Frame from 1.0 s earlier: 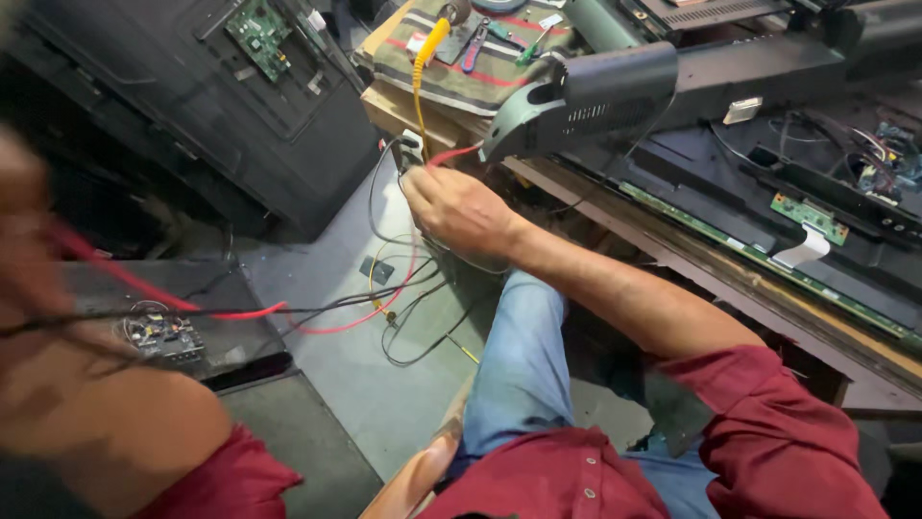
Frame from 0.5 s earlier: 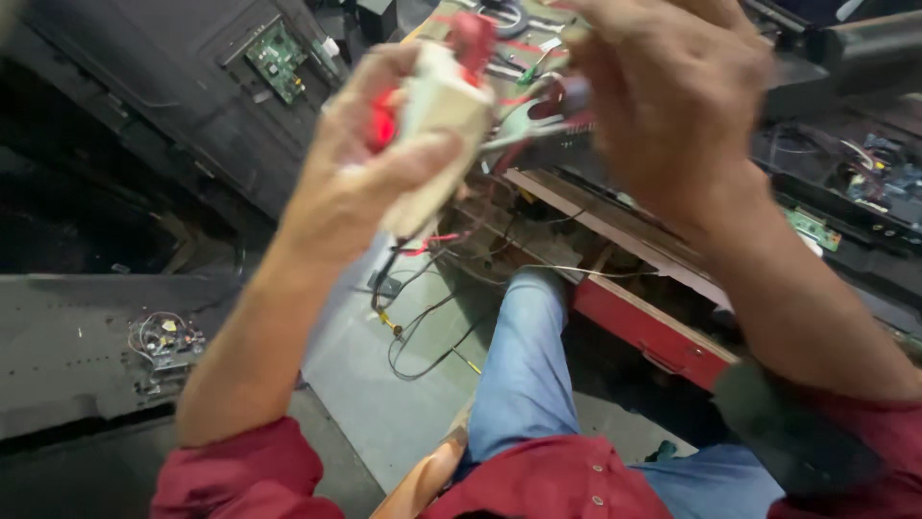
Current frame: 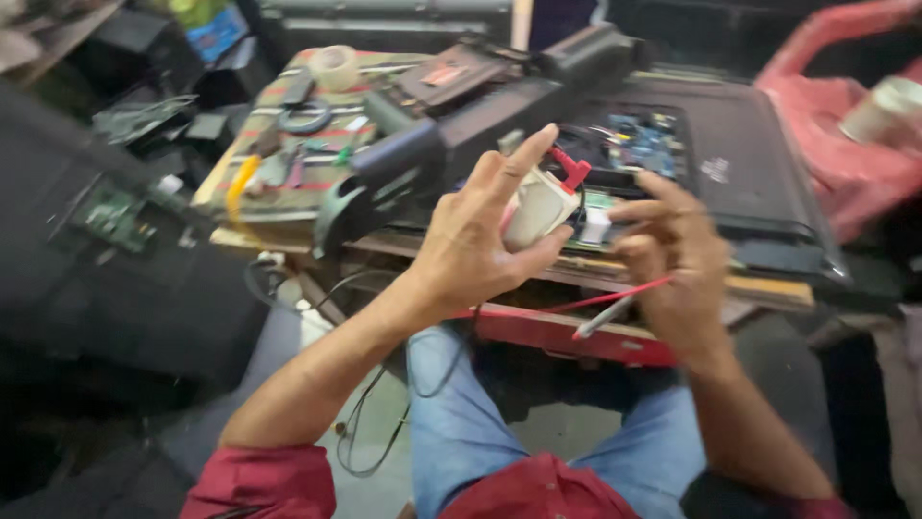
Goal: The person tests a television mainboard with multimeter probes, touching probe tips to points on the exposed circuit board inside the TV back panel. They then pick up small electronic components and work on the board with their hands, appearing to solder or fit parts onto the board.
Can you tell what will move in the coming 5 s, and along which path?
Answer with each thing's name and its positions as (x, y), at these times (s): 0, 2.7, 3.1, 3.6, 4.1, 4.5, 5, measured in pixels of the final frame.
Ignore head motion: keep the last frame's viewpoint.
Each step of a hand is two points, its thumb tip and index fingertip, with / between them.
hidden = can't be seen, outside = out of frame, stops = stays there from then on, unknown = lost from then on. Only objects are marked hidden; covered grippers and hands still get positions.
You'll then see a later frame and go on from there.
white tester box (multimeter): (539, 206) hidden (564, 106) (570, 122) (567, 123) (555, 136) (555, 136)
grey probe with red lead: (602, 319) (726, 404) (785, 339) (848, 268) (903, 207) (777, 142) (793, 150)
grey probe with black lead: hidden (717, 324) (873, 395) (896, 310) (921, 214) (807, 126) (835, 140)
right hand: (636, 230)/(647, 179) (707, 327)/(694, 313) (867, 400)/(868, 381) outside outside (801, 102)/(795, 113) (803, 125)/(808, 143)

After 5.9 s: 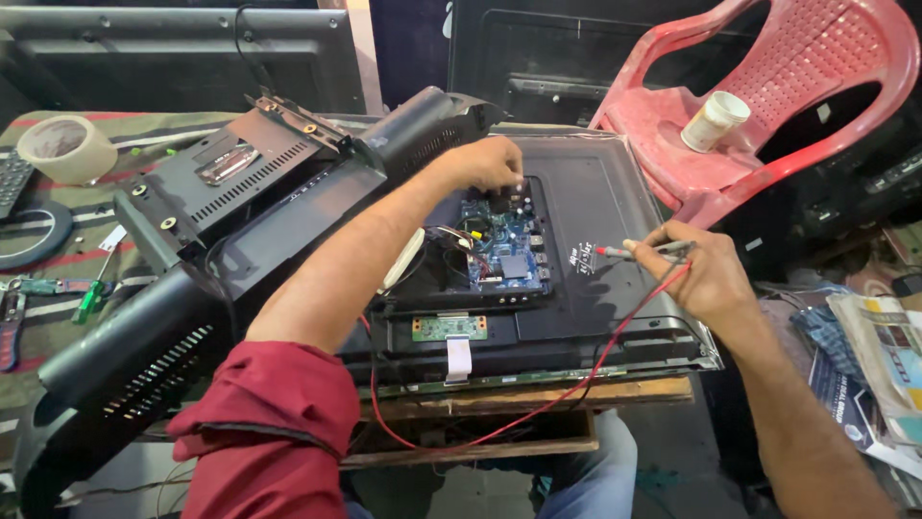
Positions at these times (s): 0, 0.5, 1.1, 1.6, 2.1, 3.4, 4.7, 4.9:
grey probe with red lead: (637, 255) (634, 242) (606, 165) (574, 163) (565, 167) (563, 165) (555, 165) (554, 158)
grey probe with black lead: (668, 248) (643, 223) (632, 160) (597, 153) (589, 155) (578, 153) (570, 152) (560, 143)
left hand: (521, 183)/(518, 184) (518, 160)/(517, 163) (512, 163)/(513, 163) (511, 169)/(512, 162) (510, 170)/(514, 169) stops
right hand: (633, 249)/(645, 255) (620, 247)/(621, 242) (595, 171)/(596, 161) (566, 164)/(565, 163) (557, 167)/(558, 168) (551, 169)/(552, 168) (550, 170)/(549, 165) (541, 166)/(545, 164)

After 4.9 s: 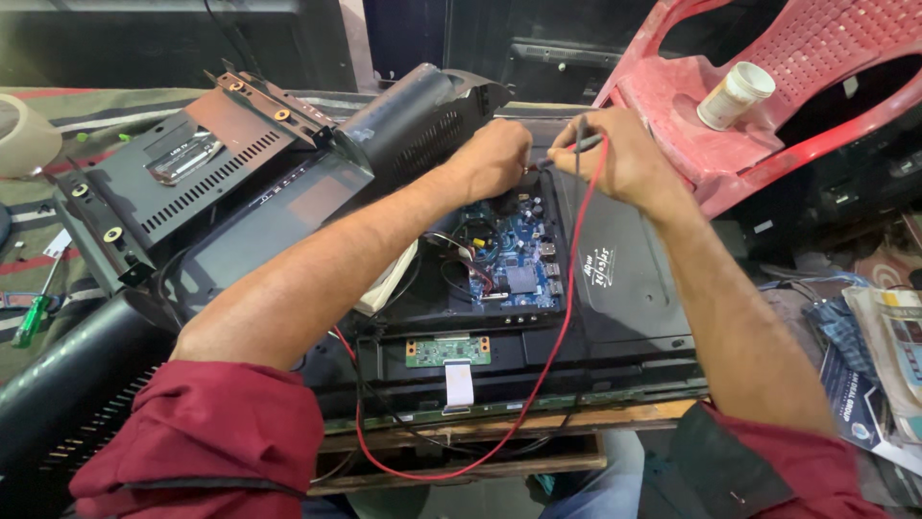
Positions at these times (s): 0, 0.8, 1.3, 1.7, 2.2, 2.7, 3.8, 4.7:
grey probe with red lead: (573, 148) (548, 120) (546, 121) (532, 116) (516, 116) (502, 115) (514, 114) (518, 112)
grey probe with black lead: (581, 131) (559, 112) (618, 58) (609, 120) (589, 134) (575, 139) (565, 133) (569, 127)
left hand: (515, 161)/(520, 163) (541, 156)/(540, 140) (541, 158)/(537, 138) (528, 147)/(530, 136) (520, 152)/(522, 149) (511, 152)/(516, 148) (516, 156)/(523, 145) (528, 154)/(542, 141)
right hand: (558, 159)/(562, 155) (541, 141)/(553, 135) (609, 50)/(617, 27) (605, 102)/(587, 119) (564, 131)/(557, 144) (551, 138)/(548, 149) (542, 136)/(545, 142) (545, 132)/(548, 142)

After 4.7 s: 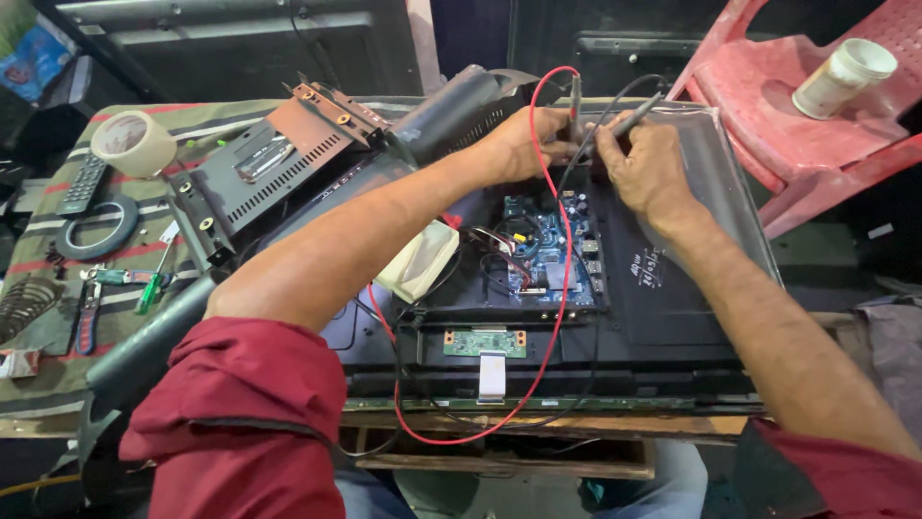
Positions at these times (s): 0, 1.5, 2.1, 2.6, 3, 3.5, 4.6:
grey probe with red lead: (575, 108) (580, 124) (579, 104) (572, 104) (575, 107) (577, 109) (545, 104)
grey probe with black lead: (628, 123) (627, 126) (643, 131) (645, 136) (641, 141) (640, 145) (607, 171)
left hand: (584, 151)/(599, 138) (578, 158)/(608, 127) (580, 147)/(575, 123) (575, 145)/(566, 139) (573, 145)/(566, 137) (576, 148)/(571, 138) (565, 132)/(559, 132)
right hand: (601, 128)/(605, 138) (598, 129)/(605, 141) (607, 131)/(613, 151) (609, 134)/(610, 149) (603, 140)/(608, 149) (603, 144)/(609, 155) (579, 174)/(588, 162)

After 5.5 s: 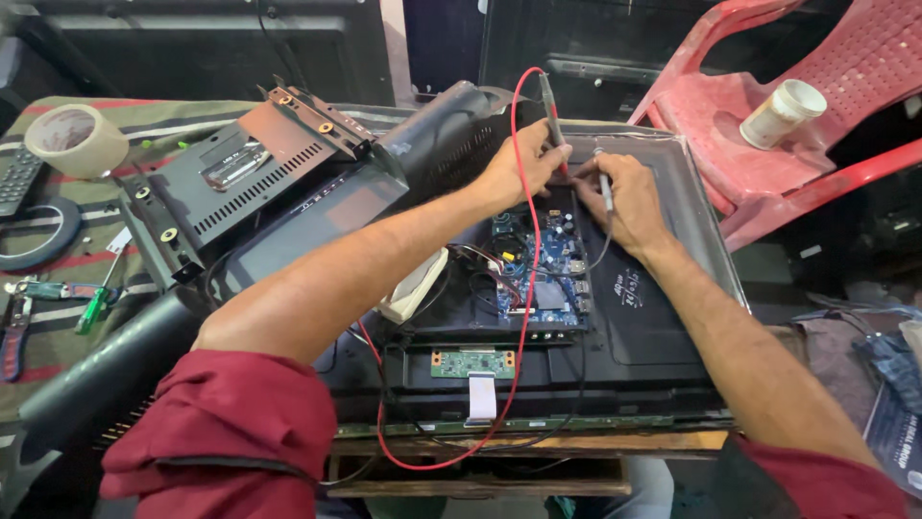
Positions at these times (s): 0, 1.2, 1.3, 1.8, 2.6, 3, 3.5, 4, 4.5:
grey probe with red lead: (553, 118) (553, 126) (553, 126) (553, 129) (552, 134) (549, 131) (552, 125) (541, 129) (535, 132)
grey probe with black lead: (605, 189) (603, 194) (603, 194) (601, 192) (638, 191) (657, 217) (645, 218) (636, 211) (623, 204)
left hand: (569, 149)/(566, 143) (568, 153)/(568, 149) (568, 154)/(567, 150) (566, 156)/(565, 154) (568, 160)/(567, 159) (567, 160)/(565, 160) (566, 151)/(560, 158) (556, 150)/(553, 156) (553, 152)/(551, 157)
right hand: (577, 188)/(578, 177) (577, 190)/(576, 176) (577, 190)/(577, 176) (576, 190)/(577, 176) (615, 182)/(609, 159) (633, 204)/(617, 198) (612, 208)/(604, 207) (605, 204)/(599, 201) (596, 196)/(589, 192)

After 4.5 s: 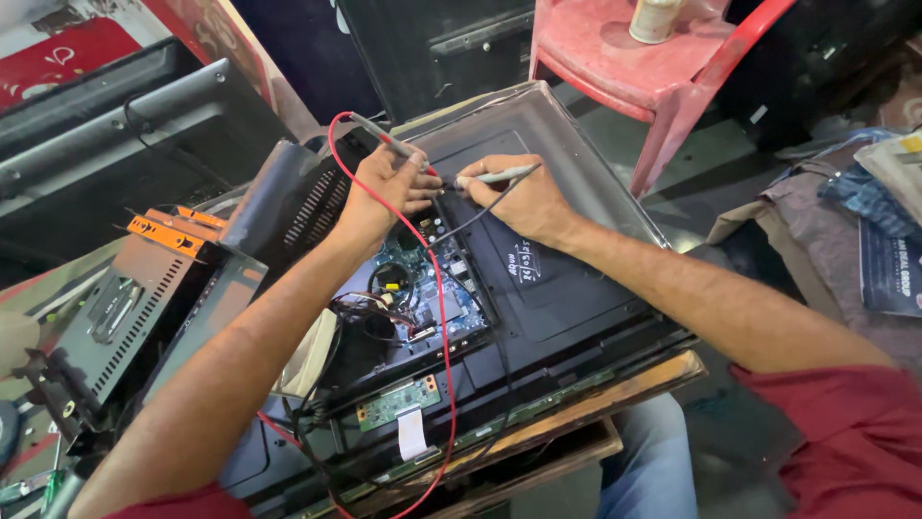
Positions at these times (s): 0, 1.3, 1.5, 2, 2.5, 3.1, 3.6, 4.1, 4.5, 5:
grey probe with red lead: (392, 144) (403, 140) (409, 137) (427, 134) (431, 131) (427, 129) (438, 108) (433, 109) (434, 116) (429, 117)
grey probe with black lead: (496, 177) (495, 184) (501, 186) (512, 182) stops
left hand: (416, 155)/(422, 158) (426, 157)/(429, 158) (433, 158)/(435, 161) (446, 156)/(449, 158) (450, 155)/(453, 156) (448, 154)/(448, 161) (458, 152)/(452, 151) (462, 149)/(455, 152) (456, 150)/(453, 147) (453, 149)/(451, 151)
right hand: (466, 182)/(461, 180) (468, 190)/(463, 182) (472, 192)/(465, 181) (478, 189)/(469, 177) stops

